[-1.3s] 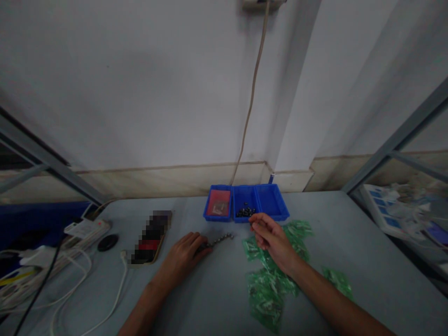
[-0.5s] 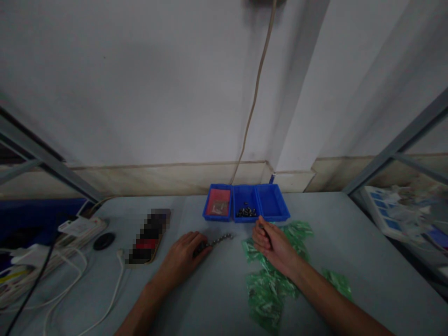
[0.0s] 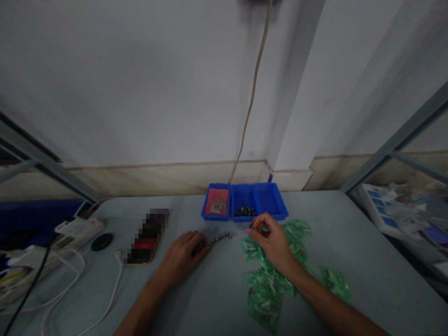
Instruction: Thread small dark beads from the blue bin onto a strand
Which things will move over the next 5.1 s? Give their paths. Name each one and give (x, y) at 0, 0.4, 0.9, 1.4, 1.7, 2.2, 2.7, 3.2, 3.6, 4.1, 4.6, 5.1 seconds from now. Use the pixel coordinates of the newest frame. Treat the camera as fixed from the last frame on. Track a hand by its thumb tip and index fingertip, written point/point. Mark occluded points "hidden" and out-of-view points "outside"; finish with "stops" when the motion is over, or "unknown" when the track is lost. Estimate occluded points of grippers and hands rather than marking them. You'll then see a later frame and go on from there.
right hand: (247, 229)/(255, 229) (250, 225)/(252, 225) (254, 220)/(253, 223) (254, 220)/(252, 223) (255, 221)/(252, 217) (252, 223)/(253, 223) (253, 222)/(249, 222) (245, 232)/(248, 229) (255, 222)/(251, 223) (246, 232)/(246, 227) (254, 221)/(252, 221) (240, 245)/(231, 239)

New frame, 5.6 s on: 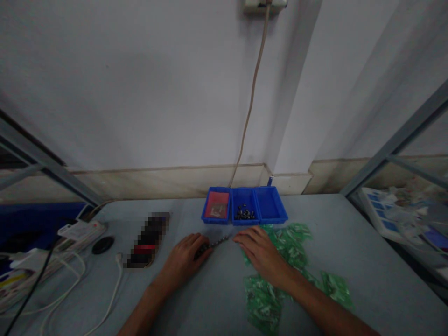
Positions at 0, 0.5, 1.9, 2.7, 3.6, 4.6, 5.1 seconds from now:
small dark bead: (233, 239) (254, 223) (254, 224) (252, 224) stops
right hand: (241, 247)/(229, 243) (256, 222)/(254, 229) (255, 224)/(252, 225) stops

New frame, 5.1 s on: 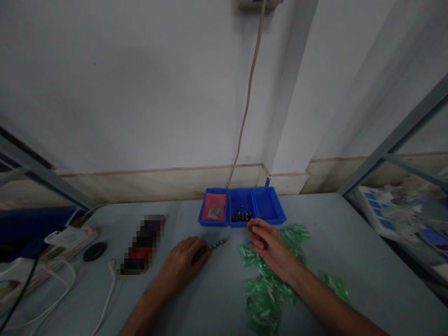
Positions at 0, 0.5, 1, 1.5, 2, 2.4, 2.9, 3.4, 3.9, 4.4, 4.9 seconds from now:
right hand: (252, 229)/(250, 226) (252, 228)/(250, 225) (252, 227)/(249, 227) (250, 229)/(248, 224) (254, 225)/(250, 227) (256, 226)/(252, 223) (247, 233)/(245, 230) (249, 230)/(245, 226) (255, 224)/(251, 223) (250, 229)/(248, 227) (253, 226)/(250, 217)

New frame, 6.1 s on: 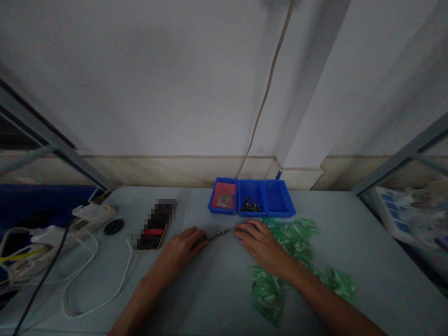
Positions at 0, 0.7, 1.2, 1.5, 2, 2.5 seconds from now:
small dark bead: (234, 230) (243, 233) (250, 229) (255, 220) (253, 224) (255, 221)
left hand: (207, 241)/(207, 240) (224, 237)/(218, 233) stops
right hand: (244, 243)/(232, 235) (248, 236)/(243, 236) (251, 228)/(254, 236) (256, 221)/(255, 225) (255, 224)/(253, 228) (257, 221)/(256, 223)

